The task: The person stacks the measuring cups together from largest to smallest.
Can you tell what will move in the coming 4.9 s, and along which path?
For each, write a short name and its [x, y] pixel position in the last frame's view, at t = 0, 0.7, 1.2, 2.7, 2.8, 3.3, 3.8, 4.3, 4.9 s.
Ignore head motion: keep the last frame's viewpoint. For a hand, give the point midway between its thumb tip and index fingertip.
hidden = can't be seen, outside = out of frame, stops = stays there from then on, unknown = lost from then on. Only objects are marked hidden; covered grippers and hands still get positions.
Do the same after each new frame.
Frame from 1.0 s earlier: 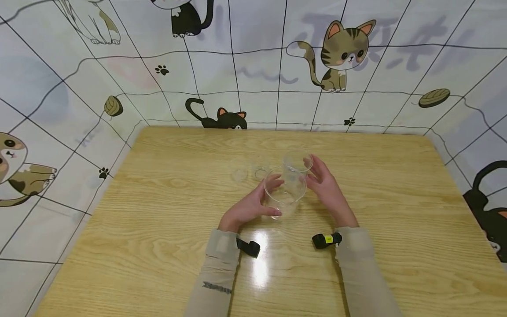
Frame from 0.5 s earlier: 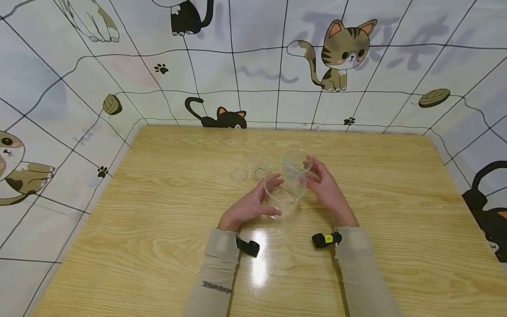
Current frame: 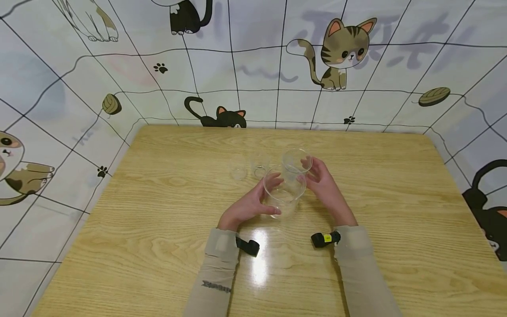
second-largest clear measuring cup: [296, 170] [297, 171] [300, 172] [307, 175] stops

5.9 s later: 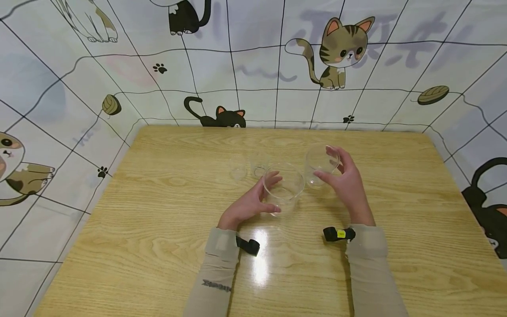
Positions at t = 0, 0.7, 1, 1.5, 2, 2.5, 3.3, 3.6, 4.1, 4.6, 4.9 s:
second-largest clear measuring cup: [320, 166] [327, 161] [329, 158] [332, 155] [333, 154] [329, 154] [323, 155] [318, 157] [308, 159] [301, 161] [298, 163]
right hand: [325, 159] [332, 153] [334, 152] [337, 150] [336, 149] [335, 149] [328, 151] [322, 153] [314, 155] [307, 157] [303, 158]

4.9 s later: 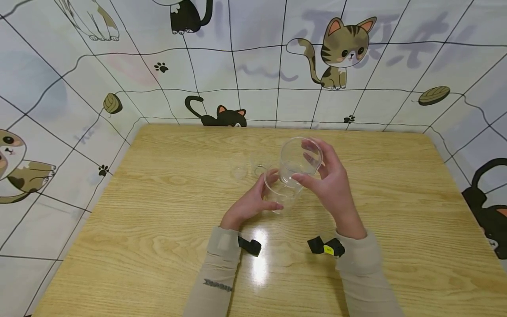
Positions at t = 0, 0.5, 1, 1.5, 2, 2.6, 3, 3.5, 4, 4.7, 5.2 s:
second-largest clear measuring cup: [299, 162] [297, 163] [294, 165] [291, 166] [289, 168] [286, 171] [284, 174] [284, 176] [284, 178] stops
right hand: [304, 157] [301, 158] [298, 160] [296, 161] [293, 163] [291, 167] [290, 169] [289, 171] stops

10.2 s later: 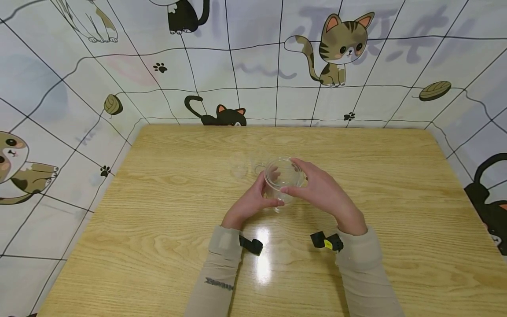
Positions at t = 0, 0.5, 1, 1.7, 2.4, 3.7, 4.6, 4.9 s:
right hand: [290, 172] [290, 172] [290, 174] [290, 174] [292, 175] [297, 167] [307, 161] [309, 160]

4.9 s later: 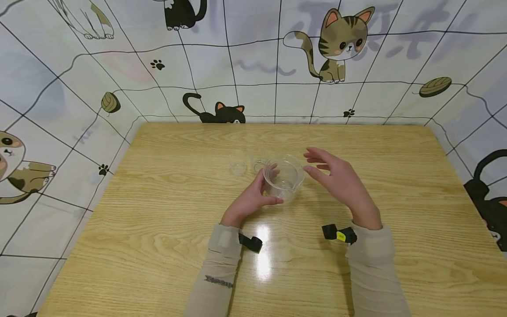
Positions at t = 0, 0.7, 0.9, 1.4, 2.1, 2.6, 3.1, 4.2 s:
right hand: [309, 158] [308, 165] [306, 170] [297, 175] [291, 175] [289, 175] [288, 176] [294, 173]

